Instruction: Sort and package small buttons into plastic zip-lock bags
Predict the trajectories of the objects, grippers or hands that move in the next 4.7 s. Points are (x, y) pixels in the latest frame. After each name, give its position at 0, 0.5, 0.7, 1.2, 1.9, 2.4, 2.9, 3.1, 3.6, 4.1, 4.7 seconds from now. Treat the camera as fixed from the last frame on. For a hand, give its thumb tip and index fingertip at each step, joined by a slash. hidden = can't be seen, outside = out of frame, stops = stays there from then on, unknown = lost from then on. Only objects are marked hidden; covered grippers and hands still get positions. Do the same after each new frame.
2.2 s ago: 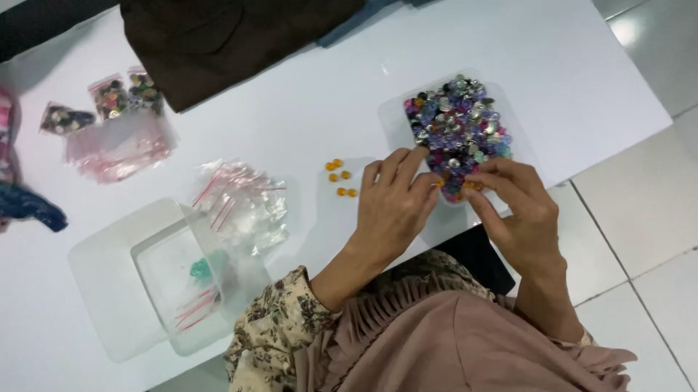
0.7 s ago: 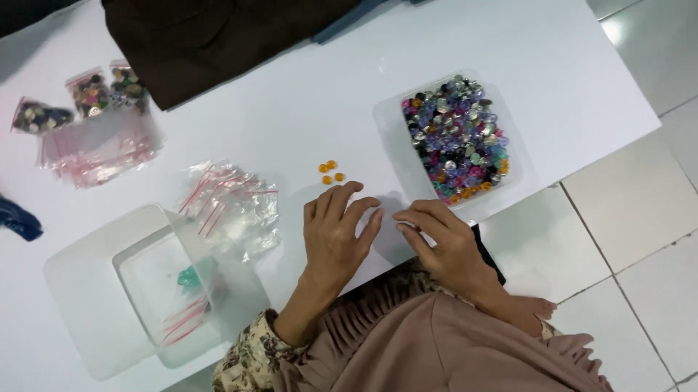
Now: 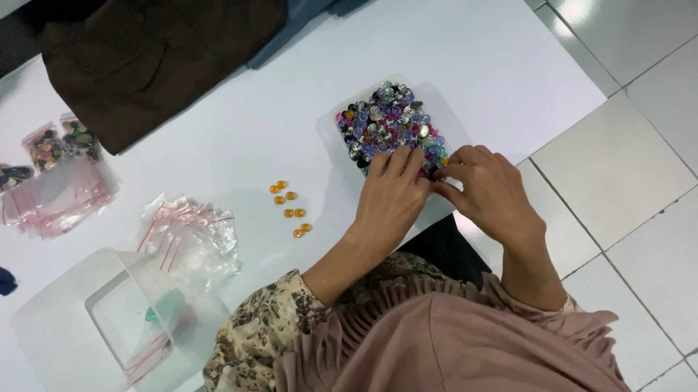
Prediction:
orange button: hidden hidden hidden (338, 241) (311, 250) stops
orange button: hidden hidden hidden (354, 237) (319, 247) stops
left hand: (420, 176)/(415, 186) (411, 171)/(410, 182) (415, 168)/(409, 181) (328, 244)/(324, 241) (302, 257)/(298, 253) (296, 260)/(293, 258) (279, 279)/(277, 274) (253, 295)/(251, 290) (226, 321)/(222, 316) (218, 328)/(212, 322) (219, 288)/(236, 277)
right hand: (440, 188)/(443, 179) (431, 186)/(440, 184) (429, 184)/(440, 178) (351, 239)/(348, 232) (313, 248)/(314, 244) (315, 247)/(313, 245) (313, 244)/(312, 242) (289, 265)/(288, 261) (228, 301)/(219, 285) (219, 294)/(226, 288) (256, 317)/(253, 317)

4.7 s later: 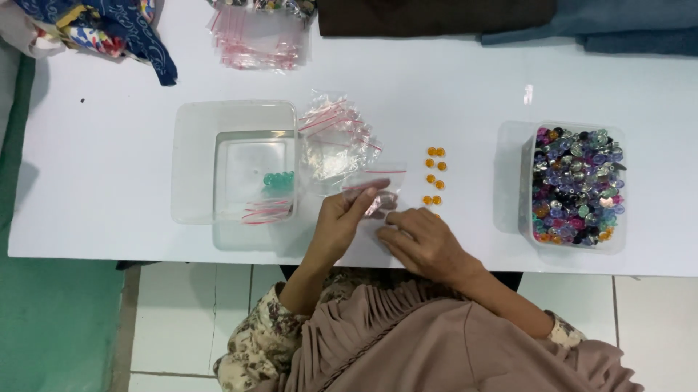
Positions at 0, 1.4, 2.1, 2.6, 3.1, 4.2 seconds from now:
clear zip-lock bag: (380, 192) (446, 109) (437, 128) (437, 121) (434, 133) (421, 114)
left hand: (381, 189)/(391, 190) (438, 117)/(438, 116) (435, 132)/(431, 131) (445, 140)/(443, 97) (449, 146)/(446, 109) (437, 134)/(424, 94)
right hand: (383, 233)/(381, 231) (461, 115)/(466, 95) (431, 142)/(446, 127) (442, 132)/(448, 134) (451, 133)/(446, 120) (438, 148)/(438, 136)

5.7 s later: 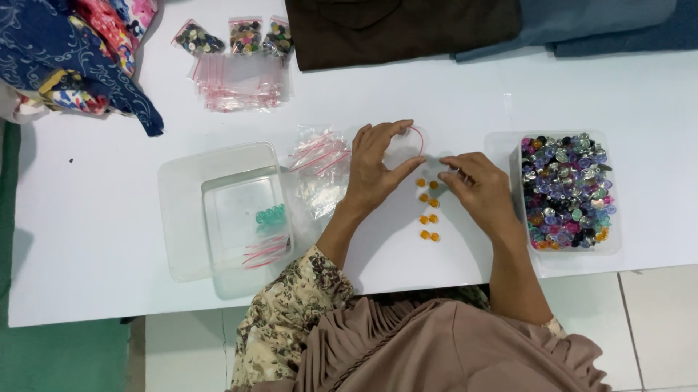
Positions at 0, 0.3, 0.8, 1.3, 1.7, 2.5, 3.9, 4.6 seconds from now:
clear zip-lock bag: (406, 145) (406, 148) (412, 154) stops
orange button: (433, 185) (432, 185) (456, 144) (442, 146) (447, 158) (456, 180) hidden hidden
orange button: (434, 203) (434, 203) (434, 203) (434, 203) (434, 203) (434, 203) (423, 204) (462, 133)
left hand: (423, 159)/(409, 122) (424, 163)/(410, 124) (430, 167)/(418, 129) (429, 169)/(420, 131) stops
right hand: (442, 173)/(444, 159) (428, 189)/(426, 179) (451, 148)/(454, 137) (441, 151)/(444, 138) (446, 149)/(447, 136) (482, 138)/(477, 129) (424, 204)/(421, 198) (461, 135)/(464, 125)

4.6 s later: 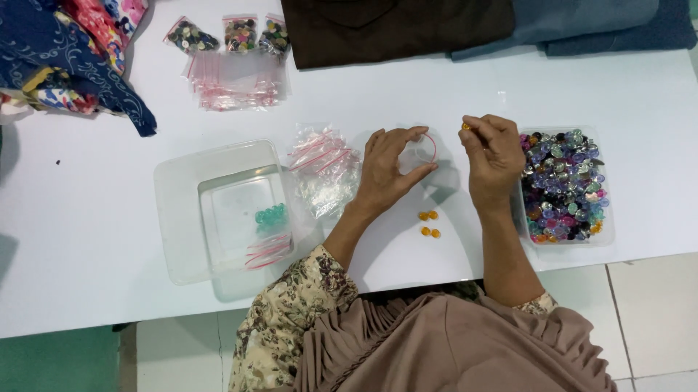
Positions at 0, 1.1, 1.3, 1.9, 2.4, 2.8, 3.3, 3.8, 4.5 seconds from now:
orange button: (423, 216) (423, 216) (423, 216) (442, 180) (461, 144) (455, 146) hidden hidden hidden
orange button: (433, 215) (433, 215) (433, 215) (432, 216) (464, 143) (459, 146) hidden hidden hidden
right hand: (465, 129)/(468, 118) (444, 152)/(443, 141) (456, 150)/(457, 138) (426, 215)/(423, 207) (460, 144)/(464, 135) (457, 145)/(459, 137) (450, 149)/(451, 137) (444, 153)/(445, 142) (433, 231)/(432, 210)

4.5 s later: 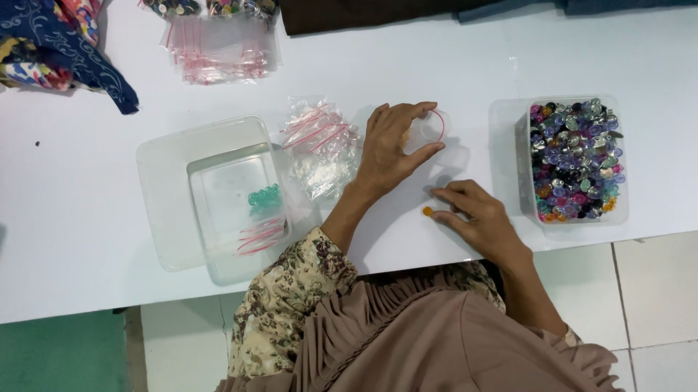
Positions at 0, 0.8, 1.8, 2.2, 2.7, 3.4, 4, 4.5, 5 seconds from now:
clear zip-lock bag: (424, 128) (426, 131) (425, 128) (413, 127) (415, 134) (446, 112) (451, 105) (461, 109) (447, 99)
orange button: (428, 211) (459, 162) (447, 120) hidden hidden hidden hidden hidden hidden
left hand: (443, 145)/(433, 103) (443, 147)/(433, 104) (444, 146)/(432, 103) (414, 121)/(421, 88) (398, 101)/(437, 105) (439, 147)/(428, 111) (437, 136)/(435, 122) (441, 147)/(438, 130) (434, 132)/(427, 115)
right hand: (435, 212)/(433, 190) (457, 165)/(460, 154) (443, 118)/(446, 108) (452, 108)/(450, 93) (419, 146)/(425, 136) (437, 124)/(439, 123) (446, 121)/(452, 125) (440, 126)/(442, 128) (447, 119)/(444, 116)

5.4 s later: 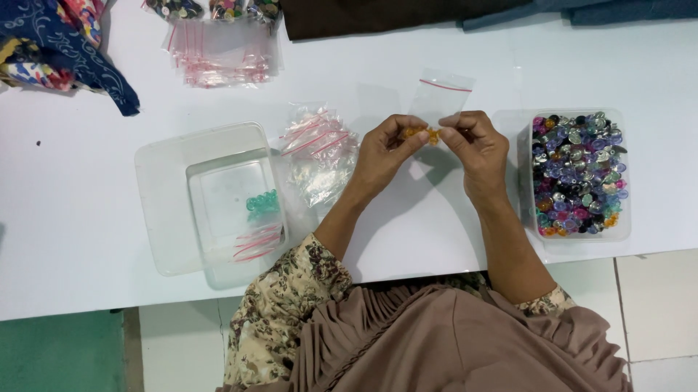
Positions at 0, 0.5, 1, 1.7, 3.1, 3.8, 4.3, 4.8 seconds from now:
clear zip-lock bag: (438, 107) (433, 112) (466, 116) (461, 105) (457, 108) (447, 110) (446, 109) (445, 116)
left hand: (429, 136)/(427, 122) (431, 137)/(429, 128) (438, 144)/(437, 128) (436, 136)/(434, 124) (445, 149)/(443, 141) (429, 129)/(430, 125) (432, 133)/(430, 127) (431, 135)/(429, 127)
right hand: (445, 127)/(444, 124) (441, 131)/(441, 124) (458, 121)/(459, 118) (447, 126)/(446, 118) (450, 126)/(447, 126) (445, 128)/(444, 129) (452, 126)/(443, 134) (441, 133)/(441, 137)

